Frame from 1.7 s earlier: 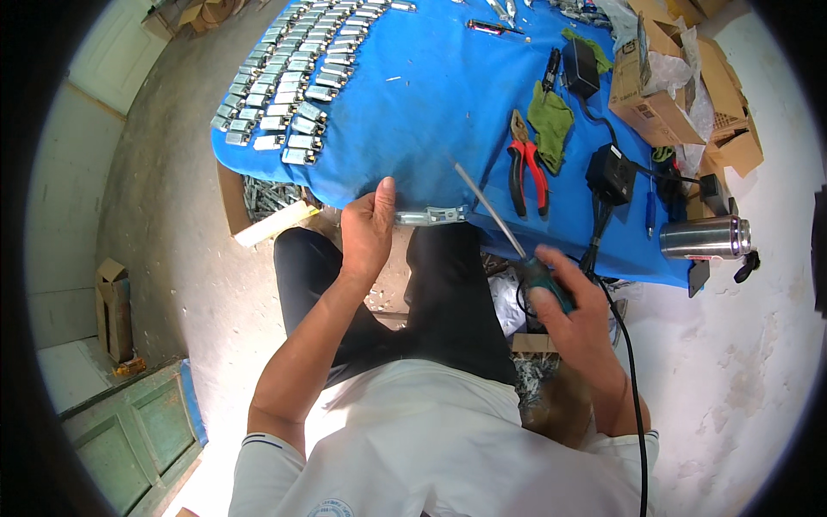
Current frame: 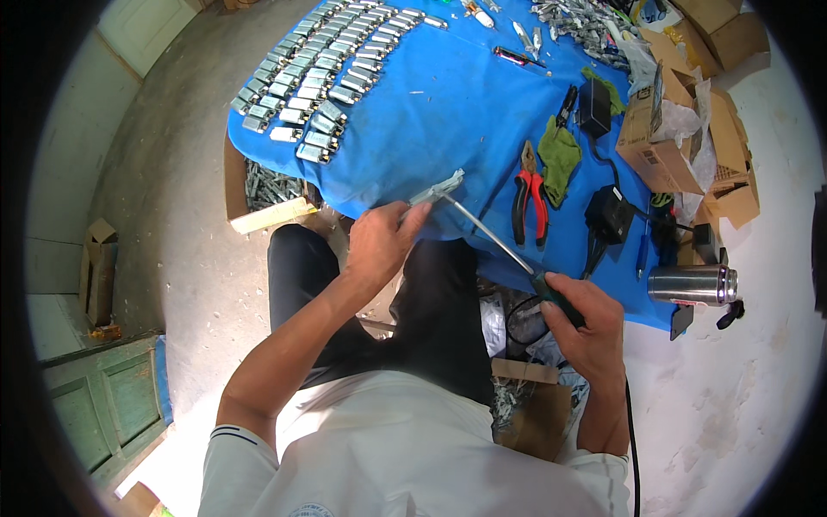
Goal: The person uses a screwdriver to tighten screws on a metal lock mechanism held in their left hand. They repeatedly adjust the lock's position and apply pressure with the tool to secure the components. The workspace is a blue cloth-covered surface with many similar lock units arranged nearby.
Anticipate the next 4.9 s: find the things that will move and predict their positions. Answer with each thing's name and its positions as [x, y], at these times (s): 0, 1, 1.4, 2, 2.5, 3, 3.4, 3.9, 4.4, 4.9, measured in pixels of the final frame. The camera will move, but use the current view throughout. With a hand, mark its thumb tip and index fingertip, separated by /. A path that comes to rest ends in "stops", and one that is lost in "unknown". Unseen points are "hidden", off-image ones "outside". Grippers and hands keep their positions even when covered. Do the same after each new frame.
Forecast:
long screwdriver with teal and black handle: [529, 269] [519, 273] [517, 273] [511, 270] [512, 265] [513, 255] [507, 240] [521, 253] [502, 242] [507, 230]
silver metal lock mechanism: [428, 195] [426, 192] [426, 192] [425, 190] [423, 188] [422, 184] [415, 178] [425, 188] stops
left hand: [429, 208]/[404, 224] [428, 205]/[404, 226] [427, 203]/[405, 226] [427, 201]/[406, 224] [429, 198]/[406, 225] [425, 195]/[405, 222] [417, 189]/[400, 218] [429, 200]/[406, 222] stops
right hand: [546, 309]/[550, 278] [540, 311]/[537, 287] [541, 315]/[532, 290] [537, 317]/[527, 291] [534, 309]/[530, 282] [536, 292]/[530, 267] [536, 273]/[533, 249] [549, 287]/[544, 262] [539, 295]/[520, 257] [540, 266]/[529, 240]

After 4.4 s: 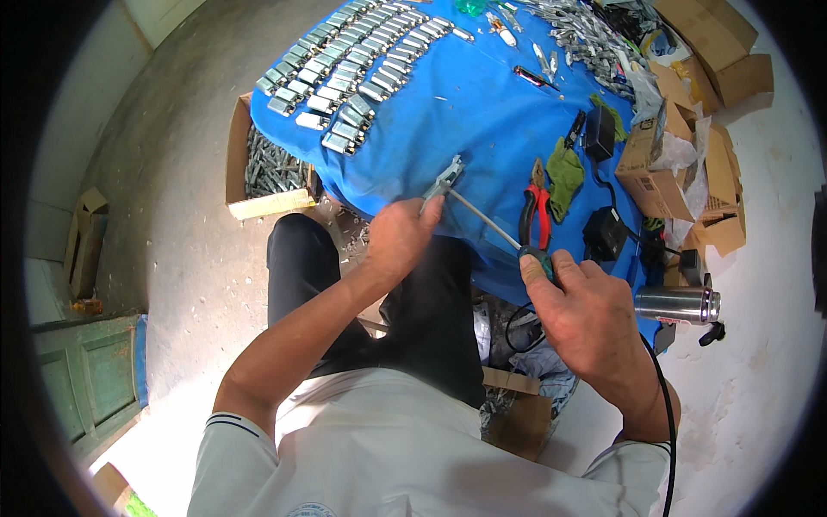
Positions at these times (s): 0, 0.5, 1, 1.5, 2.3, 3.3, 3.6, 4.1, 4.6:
long screwdriver with teal and black handle: [518, 247] [525, 236] [540, 232] [533, 241] [535, 238] [537, 234] [537, 232] [531, 231] [529, 241]
left hand: [442, 199]/[418, 222] [444, 199]/[423, 222] [442, 197]/[420, 219] [444, 210]/[417, 232] [437, 218]/[413, 232] [427, 210]/[406, 222] [426, 212]/[405, 225] [424, 212]/[404, 226] [420, 210]/[396, 230]
right hand: [547, 297]/[534, 261] [551, 271]/[544, 247] [568, 256]/[563, 240] [557, 276]/[552, 249] [563, 250]/[551, 238] [563, 264]/[558, 238] [566, 258]/[559, 232] [559, 244]/[547, 232] [556, 267]/[551, 247]

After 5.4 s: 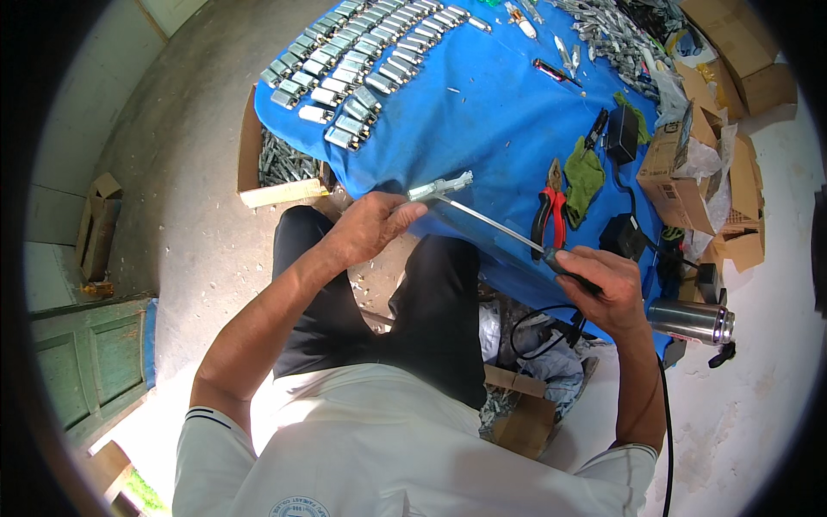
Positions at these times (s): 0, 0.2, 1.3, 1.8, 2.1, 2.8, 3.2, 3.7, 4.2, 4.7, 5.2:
long screwdriver with teal and black handle: [539, 248] [539, 246] [542, 238] [539, 236] [539, 230] [535, 241] [536, 241] [533, 234] [516, 253] [517, 248] [538, 285]
silver metal lock mechanism: [429, 190] [430, 191] [429, 191] [427, 186] [424, 188] [423, 183] [426, 186] [423, 185] [419, 178] [423, 178] [446, 214]
left hand: [424, 210]/[399, 230] [425, 212]/[401, 229] [425, 211]/[398, 229] [424, 206]/[398, 229] [420, 204]/[393, 227] [424, 203]/[395, 226] [422, 205]/[397, 225] [421, 204]/[393, 227] [419, 198]/[391, 224] [425, 196]/[402, 222] [441, 221]/[411, 256]
right hand: [564, 281]/[564, 255] [564, 279]/[562, 252] [566, 269]/[564, 242] [563, 269]/[560, 241] [567, 259]/[561, 229] [562, 271]/[559, 248] [562, 270]/[561, 246] [558, 264]/[556, 239] [535, 281]/[535, 255] [537, 276]/[539, 252] [562, 316]/[560, 289]

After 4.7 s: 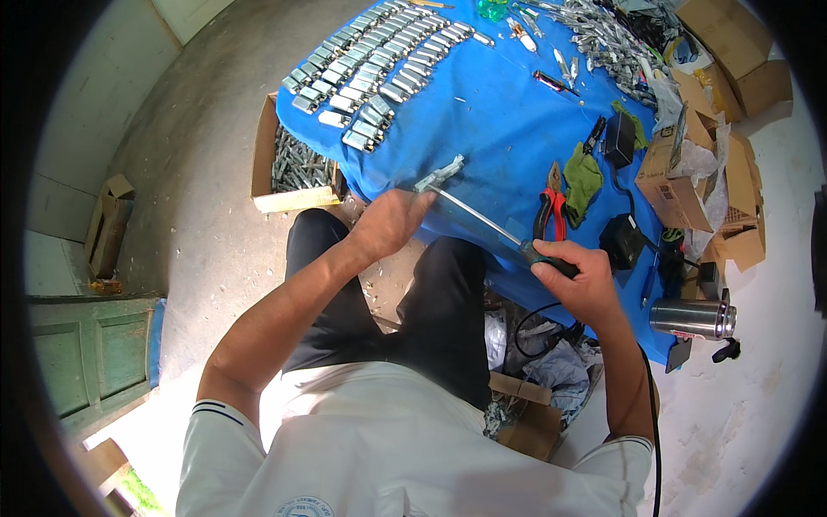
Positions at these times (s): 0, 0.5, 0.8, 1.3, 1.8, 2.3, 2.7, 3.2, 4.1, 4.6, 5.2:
long screwdriver with teal and black handle: [518, 243] [539, 278] [568, 308] [517, 238] [446, 257] [474, 297] [463, 350] [447, 371] [473, 351] [487, 403] [478, 399]
silver metal lock mechanism: [430, 181] [452, 213] [431, 215] [435, 308] [421, 361] [389, 349] [394, 360] [411, 364] [422, 358] [407, 310] [405, 306]
left hand: [432, 197]/[410, 222] [447, 218]/[419, 252] [422, 223]/[411, 263] [415, 294]/[433, 337] [416, 329]/[428, 354] [378, 331]/[401, 367] [383, 342]/[407, 374] [385, 350]/[411, 366] [390, 335]/[402, 360] [371, 304]/[391, 326] [368, 297]/[390, 326]
right hand: [538, 268]/[539, 246] [562, 306]/[560, 282] [589, 335]/[592, 298] [459, 277]/[470, 271] [410, 317]/[427, 307] [431, 342]/[445, 330] [413, 390]/[426, 383] [446, 391]/[452, 386] [463, 380]/[475, 361] [496, 436]/[505, 415] [488, 430]/[497, 407]

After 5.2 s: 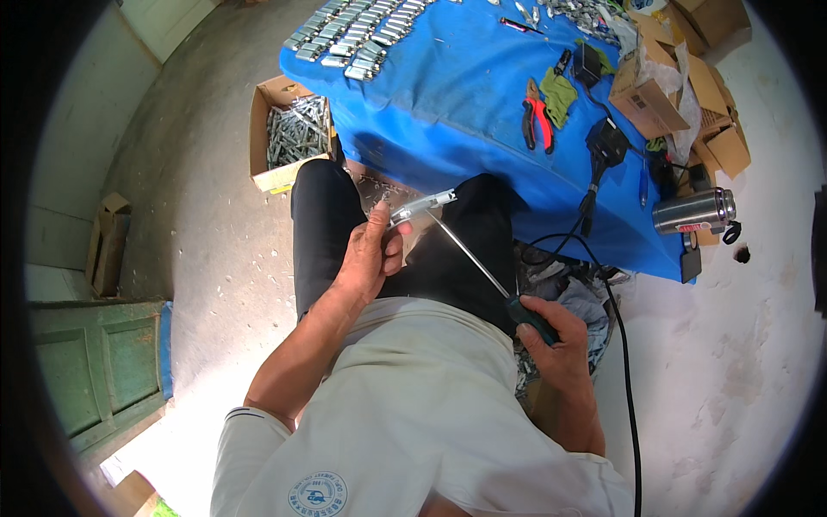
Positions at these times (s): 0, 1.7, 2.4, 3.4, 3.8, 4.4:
long screwdriver with teal and black handle: [505, 295] [534, 202] [534, 208] [534, 230] [543, 197] [531, 170]
silver metal lock mechanism: [417, 208] [470, 260] [470, 275] [439, 183] [433, 139] [437, 139]
left hand: [381, 202]/[405, 234] [451, 261]/[450, 297] [466, 291]/[442, 314] [444, 198]/[425, 219] [438, 150]/[422, 169] [442, 149]/[425, 174]
right hand: [522, 330]/[526, 300] [494, 242]/[499, 231] [502, 258]/[501, 243] [547, 274]/[560, 240] [565, 234]/[567, 206] [561, 200]/[556, 175]

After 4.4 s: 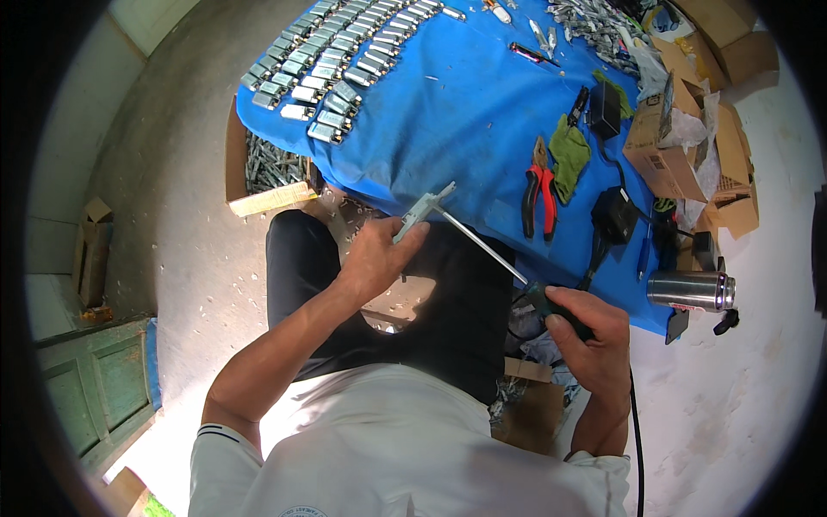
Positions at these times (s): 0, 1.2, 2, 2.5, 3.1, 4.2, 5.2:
long screwdriver with teal and black handle: [525, 282] [527, 267] [540, 246] [517, 251] [509, 252] [532, 221] [525, 209]
silver metal lock mechanism: [420, 211] [432, 194] [428, 198] [422, 184] [421, 178] [417, 176] [407, 168]
left hand: [425, 226]/[406, 250] [432, 205]/[411, 238] [430, 209]/[406, 241] [418, 191]/[395, 233] [405, 180]/[395, 228] [400, 173]/[383, 221] [394, 165]/[371, 214]
right hand: [551, 322]/[551, 292] [553, 307]/[552, 281] [577, 265]/[564, 248] [553, 263]/[535, 251] [526, 291]/[531, 266] [557, 255]/[555, 228] [554, 235]/[549, 212]

